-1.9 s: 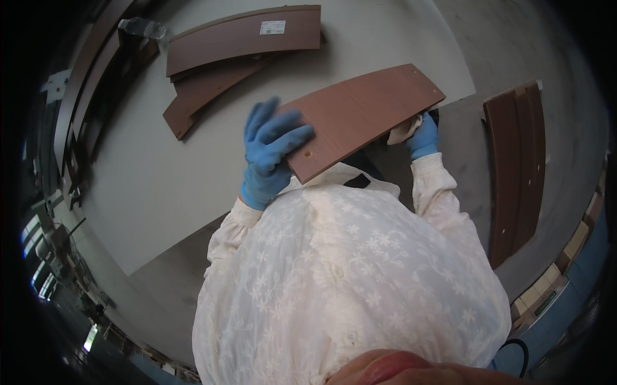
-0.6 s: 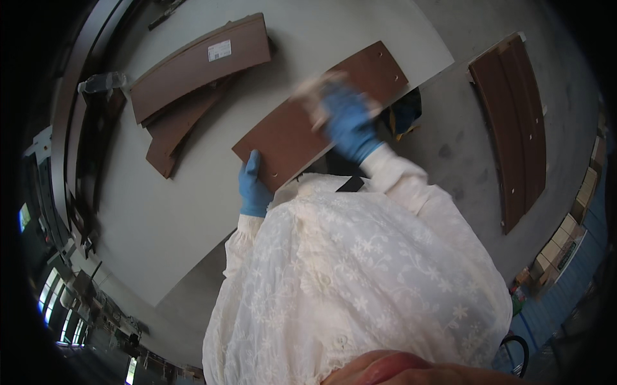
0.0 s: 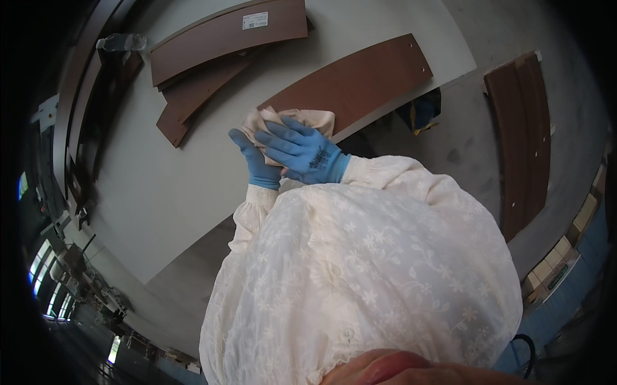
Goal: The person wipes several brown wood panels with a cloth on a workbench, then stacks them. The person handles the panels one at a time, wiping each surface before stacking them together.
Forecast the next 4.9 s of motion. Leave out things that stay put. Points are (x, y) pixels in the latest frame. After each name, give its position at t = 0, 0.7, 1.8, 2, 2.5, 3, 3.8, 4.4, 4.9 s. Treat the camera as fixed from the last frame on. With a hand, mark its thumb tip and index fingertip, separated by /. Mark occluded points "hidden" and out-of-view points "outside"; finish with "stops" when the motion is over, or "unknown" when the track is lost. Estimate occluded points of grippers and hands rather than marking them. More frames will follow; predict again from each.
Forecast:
beige wiping cloth: (284, 125) (404, 29) (307, 100) (369, 46) (328, 39) (314, 44) (324, 57) (414, 86) (387, 36)
brown wood panel with drilled holes: (347, 89) (344, 84) (300, 114) (299, 110) (242, 134) stops
brown wood panel with white label: (228, 38) (228, 38) (228, 38) (228, 38) (228, 38) (226, 37) (240, 44) (308, 57) (327, 75)
left hand: (229, 133)/(264, 109) (265, 114)/(283, 104) (251, 153)/(250, 149) (250, 155)/(248, 152) (198, 161)/(184, 164) (196, 99)/(187, 101) (165, 95)/(176, 91) (212, 95)/(222, 85) (269, 116)/(269, 103)
right hand: (279, 169)/(262, 149) (414, 41)/(409, 26) (311, 109)/(301, 97) (373, 52)/(371, 36) (327, 32)/(332, 33) (308, 26)/(307, 32) (322, 44)/(320, 44) (412, 72)/(407, 68) (375, 44)/(379, 33)

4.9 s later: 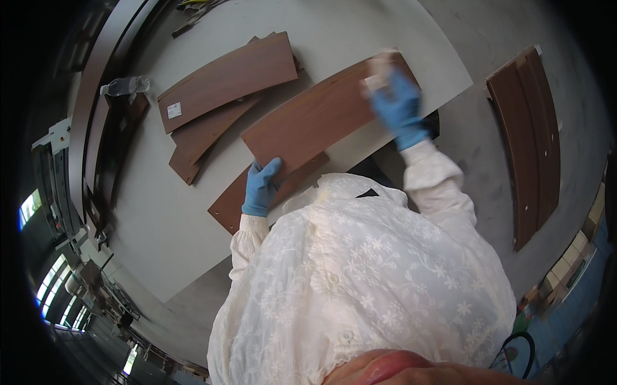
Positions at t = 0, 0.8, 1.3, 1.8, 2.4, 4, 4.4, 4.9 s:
beige wiping cloth: (381, 74) (302, 147) (442, 88) (528, 93) (336, 166) (310, 100) (345, 89) (366, 53)
brown wood panel with white label: (328, 112) (348, 110) (342, 116) (453, 71) (331, 118) (333, 122) (326, 126) (325, 128)
left hand: (275, 162)/(275, 147) (303, 179)/(302, 162) (281, 191)/(279, 171) (317, 122)/(320, 99) (252, 164)/(263, 148) (263, 164)/(273, 135) (275, 174)/(271, 148) (272, 173)/(277, 160)
right hand: (370, 85)/(372, 71) (322, 155)/(307, 139) (464, 87)/(451, 81) (475, 73)/(499, 68) (353, 173)/(348, 148) (319, 129)/(307, 108) (360, 101)/(354, 78) (349, 81)/(346, 60)

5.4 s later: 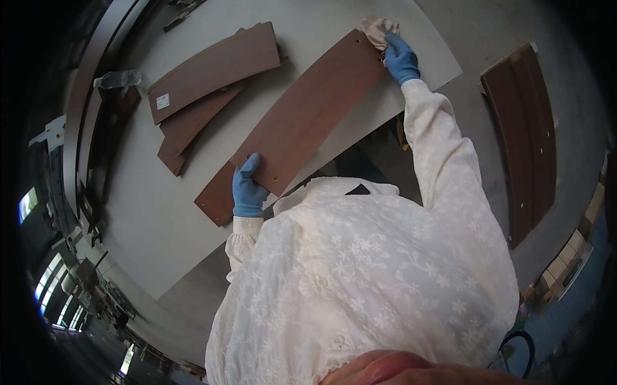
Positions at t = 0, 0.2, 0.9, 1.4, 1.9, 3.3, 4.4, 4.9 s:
beige wiping cloth: (379, 33) (379, 34) (414, 44) (420, 50) (362, 38) (316, 85) (378, 101) (353, 58)
brown wood panel with white label: (310, 111) (305, 110) (280, 115) (279, 161) (297, 142) (219, 185) stops
brown wood panel with white label: (213, 70) (213, 70) (213, 70) (213, 70) (213, 70) (213, 70) (277, 96) (293, 107)
left hand: (252, 158)/(256, 146) (251, 157)/(251, 141) (225, 127)/(225, 115) (309, 203)/(324, 177) (284, 200)/(295, 186) (187, 171)/(181, 168) (209, 150)/(202, 138) (249, 156)/(246, 142)
right hand: (387, 47)/(386, 34) (380, 54)/(380, 36) (423, 46)/(425, 40) (428, 68)/(430, 50) (379, 54)/(375, 44) (325, 81)/(325, 74) (378, 85)/(375, 90) (357, 68)/(356, 54)

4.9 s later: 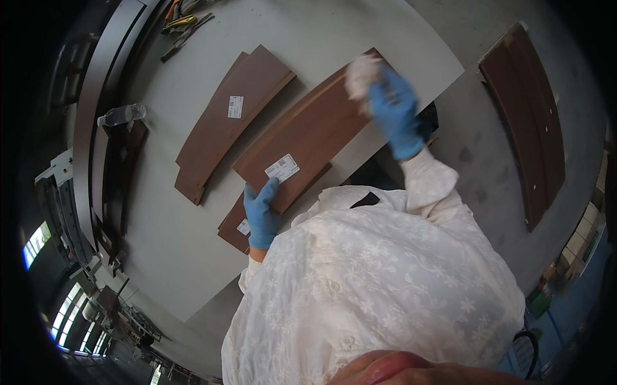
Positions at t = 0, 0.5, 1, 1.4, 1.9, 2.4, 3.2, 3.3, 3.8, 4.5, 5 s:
beige wiping cloth: (363, 77) (382, 36) (374, 62) (438, 59) (389, 111) (390, 123) (413, 104) (440, 93) (313, 159) (248, 196) (324, 76)
brown wood panel with white label: (308, 130) (335, 127) (328, 135) (334, 131) (337, 124) (329, 109) (344, 88) (358, 69) (320, 132) (322, 136) (317, 150)
left hand: (273, 183)/(266, 169) (286, 183)/(285, 173) (283, 186)/(284, 177) (272, 187)/(283, 181) (273, 196)/(280, 187) (264, 220)/(263, 216) (279, 196)/(282, 190) (288, 173)/(294, 165) (231, 172)/(251, 144) (235, 210)/(251, 167) (221, 203)/(256, 148)
right hand: (369, 87)/(366, 73) (388, 40)/(385, 30) (376, 74)/(373, 56) (442, 67)/(439, 60) (383, 92)/(383, 99) (365, 121)/(371, 120) (386, 101)/(392, 102) (402, 93)/(412, 87) (333, 168)/(335, 159) (266, 198)/(248, 180) (337, 99)/(332, 80)

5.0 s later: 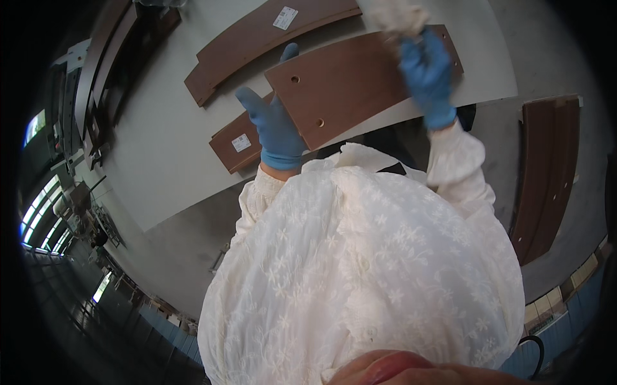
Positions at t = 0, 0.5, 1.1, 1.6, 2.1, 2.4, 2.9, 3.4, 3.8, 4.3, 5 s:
beige wiping cloth: (397, 19) (418, 36) (463, 38) (423, 31) (505, 56) (381, 68) (474, 68) (426, 60) (363, 73) (378, 7) (415, 24)
brown wood panel with white label: (362, 79) (361, 79) (361, 76) (370, 80) (391, 75) (382, 101) (373, 98) (324, 107) (285, 119) (290, 116) (290, 116)
long brown wood panel with label: (274, 25) (274, 25) (274, 25) (274, 25) (274, 25) (274, 25) (274, 25) (274, 25) (274, 25) (276, 24) (296, 27)
left hand: (231, 95)/(294, 55) (230, 96)/(297, 54) (232, 93)/(291, 56) (297, 101)/(306, 90) (307, 134)/(317, 97) (337, 165)/(367, 146) (313, 163)/(336, 142) (256, 158)/(269, 144) (228, 162)/(234, 145) (214, 72)/(197, 76) (200, 77)/(203, 71)
right hand: (402, 44)/(402, 27) (425, 56)/(429, 36) (464, 43)/(467, 38) (413, 36)/(415, 20) (506, 64)/(497, 63) (418, 97)/(415, 66) (479, 66)/(475, 65) (421, 73)/(421, 73) (365, 86)/(373, 74) (373, 2)/(377, 3) (408, 31)/(412, 24)

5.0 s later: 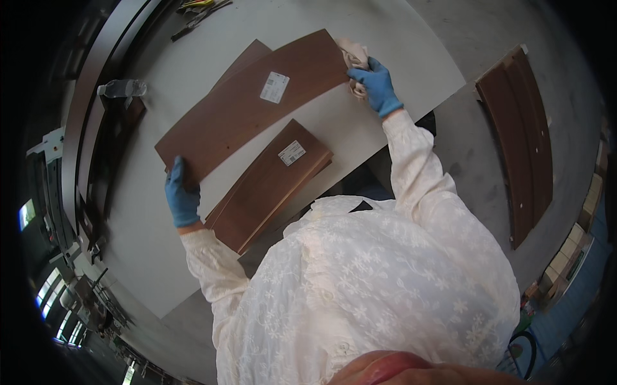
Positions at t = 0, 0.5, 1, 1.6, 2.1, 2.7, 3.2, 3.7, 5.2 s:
beige wiping cloth: (355, 61) (315, 100) (450, 67) (479, 69) (332, 138) (404, 81) (426, 46) (391, 75) (430, 58)
long brown wood panel with label: (253, 101) (161, 106) (241, 78) (337, 79) (313, 70) (364, 96) (371, 94) (368, 93) (346, 91)
left hand: (180, 166)/(180, 159) (139, 230)/(107, 224) (167, 169)/(155, 157) (273, 149)/(274, 114) (263, 127)/(236, 105) (308, 122)/(308, 116) (320, 158)/(306, 128) (298, 133)/(299, 127) (264, 158)/(252, 137)
right hand: (350, 70)/(352, 62) (322, 102)/(315, 92) (444, 76)/(441, 63) (474, 72)/(472, 73) (344, 144)/(337, 132) (405, 104)/(413, 84) (421, 52)/(419, 44) (401, 91)/(404, 72) (438, 51)/(430, 53)

